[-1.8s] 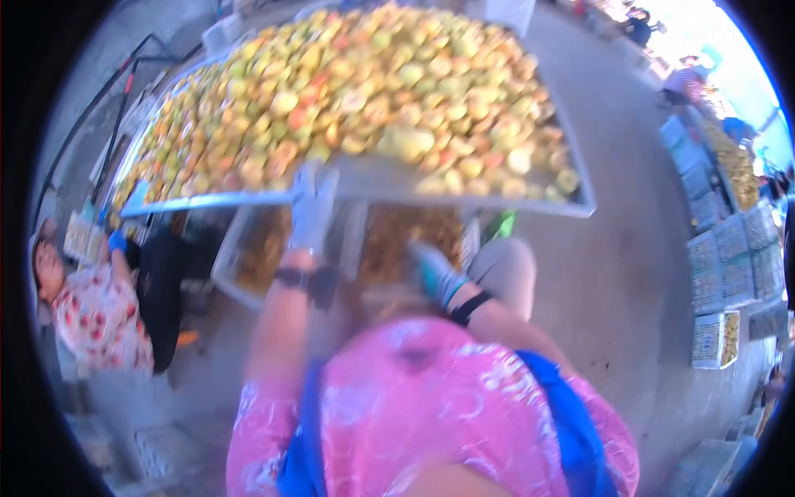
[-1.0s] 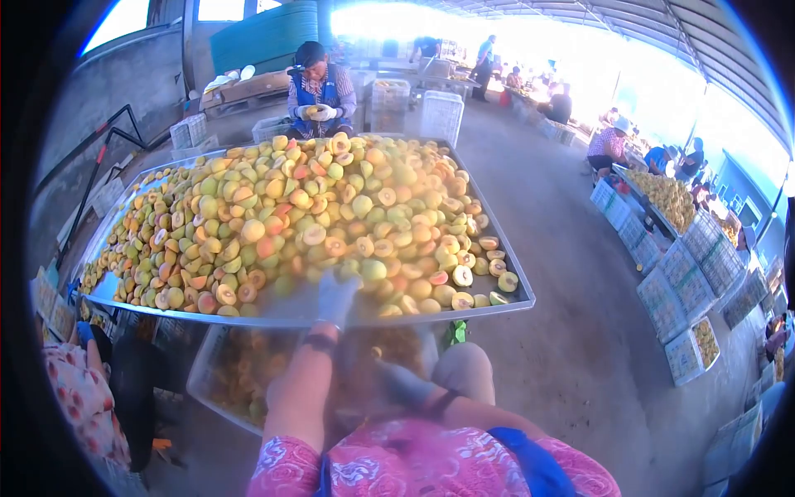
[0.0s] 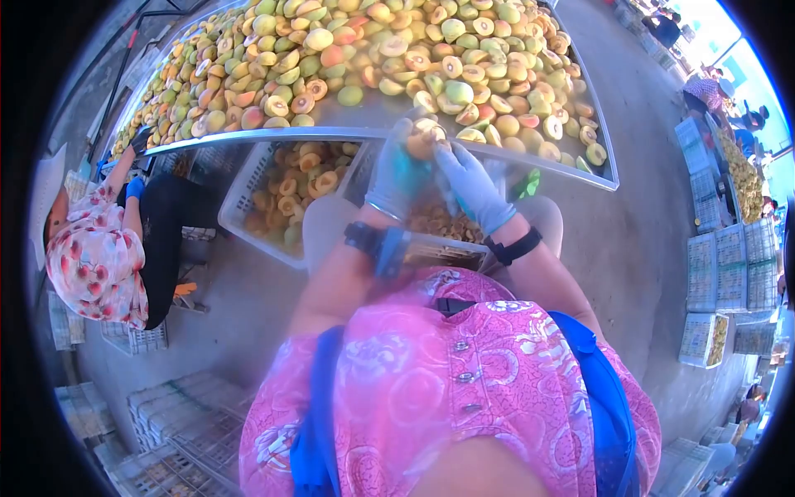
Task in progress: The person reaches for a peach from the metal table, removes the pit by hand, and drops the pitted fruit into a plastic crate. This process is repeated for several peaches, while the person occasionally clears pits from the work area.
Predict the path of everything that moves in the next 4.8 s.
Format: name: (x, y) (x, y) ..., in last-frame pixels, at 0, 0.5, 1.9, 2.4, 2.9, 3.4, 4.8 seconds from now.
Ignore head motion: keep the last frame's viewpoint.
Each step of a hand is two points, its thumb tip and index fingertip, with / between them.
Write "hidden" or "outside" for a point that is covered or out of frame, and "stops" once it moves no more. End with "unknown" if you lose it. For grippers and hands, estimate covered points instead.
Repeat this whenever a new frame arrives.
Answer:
yellow peach half: (424, 138) (427, 136) (428, 169) (423, 172) (418, 170) (407, 164) hidden
small metal pitting tool: (437, 144) (438, 148) hidden hidden hidden (439, 166) hidden
left hand: (412, 126)/(426, 114) (403, 118)/(429, 120) (425, 131)/(440, 161) (413, 135)/(436, 162) (392, 137)/(421, 152) (402, 149)/(416, 144) (383, 126)/(356, 105)
right hand: (439, 150)/(431, 157) (433, 157)/(423, 165) (427, 185)/(421, 202) (429, 188)/(421, 207) (429, 186)/(423, 204) (447, 173)/(436, 191) (448, 189)/(445, 206)

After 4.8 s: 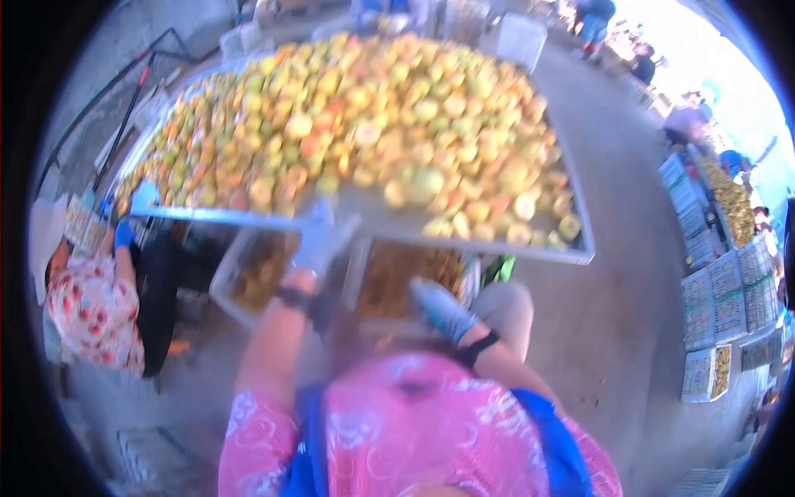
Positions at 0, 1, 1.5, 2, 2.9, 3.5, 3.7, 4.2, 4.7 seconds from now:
yellow peach half: (395, 193) (389, 207) (394, 232) (394, 248) (395, 254) (389, 272) stops
small metal pitting tool: hidden hidden (404, 248) (406, 256) (398, 269) hidden hidden hidden hidden
left hand: (354, 220)/(330, 198) (384, 200)/(389, 190) (376, 218)/(395, 215) (379, 226)/(404, 226) (374, 218)/(405, 240) (390, 239)/(403, 270) (379, 235)/(398, 267) (373, 230)/(395, 257) (371, 240)/(391, 256)
right hand: (414, 281)/(412, 298) (409, 272)/(406, 270) (402, 253)/(396, 258) (400, 267)/(393, 263) (395, 274)/(389, 285) (392, 283)/(387, 304) (390, 284)/(387, 305) (394, 277)/(392, 298) (399, 274)/(394, 295)

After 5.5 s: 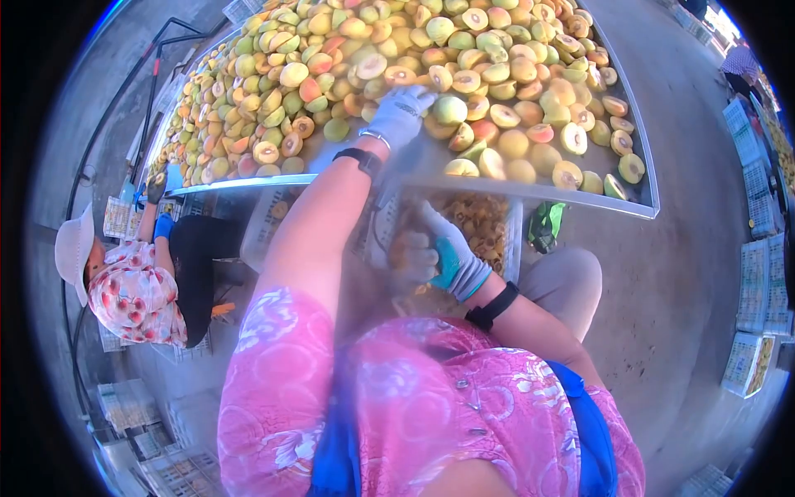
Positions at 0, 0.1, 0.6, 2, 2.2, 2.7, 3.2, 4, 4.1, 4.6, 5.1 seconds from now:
yellow peach half: (420, 99) (416, 108) (396, 161) (414, 202) (415, 206) (412, 205) (415, 207) (411, 217) (411, 223) (395, 236) hidden
small metal pitting tool: (416, 203) (421, 204) (417, 198) (423, 217) (423, 220) (423, 221) (425, 219) hidden hidden hidden (417, 221)
left hand: (417, 117)/(434, 94) (414, 124)/(426, 102) (381, 149)/(397, 142) (391, 175)/(421, 186) (398, 177)/(422, 193) (399, 179)/(424, 193) (395, 179)/(421, 189) (395, 175)/(425, 209) (399, 180)/(426, 216) (380, 193)/(411, 231) (300, 176)/(304, 171)
right hand: (425, 206)/(410, 225) (427, 206)/(411, 226) (423, 205)/(414, 214) (415, 230)/(422, 225) (415, 231)/(425, 226) (414, 232)/(421, 223) (414, 234)/(418, 223) (414, 239)/(407, 258) (412, 244)/(405, 265) (406, 253)/(403, 279) (426, 221)/(409, 239)

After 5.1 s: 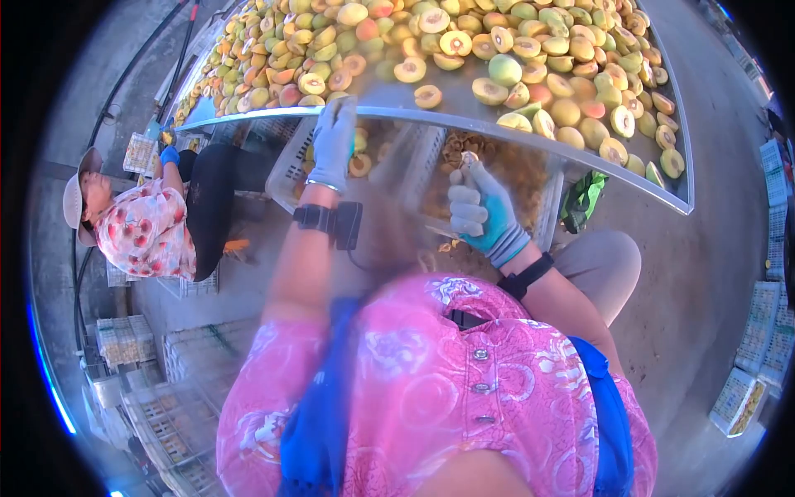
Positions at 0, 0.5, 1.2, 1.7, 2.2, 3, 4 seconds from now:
orange-yellow peach half: (427, 97) (434, 91) (471, 144) (472, 156) (465, 172) (448, 169) hidden
small metal pitting tool: (468, 160) (467, 147) (478, 153) (475, 167) hidden hidden (491, 142)
left hand: (351, 102)/(354, 100) (441, 99)/(431, 79) (457, 118)/(481, 121) (451, 112)/(484, 139) (457, 123)/(471, 170) (430, 116)/(459, 160) (484, 104)/(473, 82)
right hand: (476, 164)/(459, 176) (475, 152)/(462, 172) (481, 157)/(465, 160) (474, 173)/(462, 178) (472, 185)/(459, 207) (460, 186)/(452, 216) (498, 150)/(480, 170)

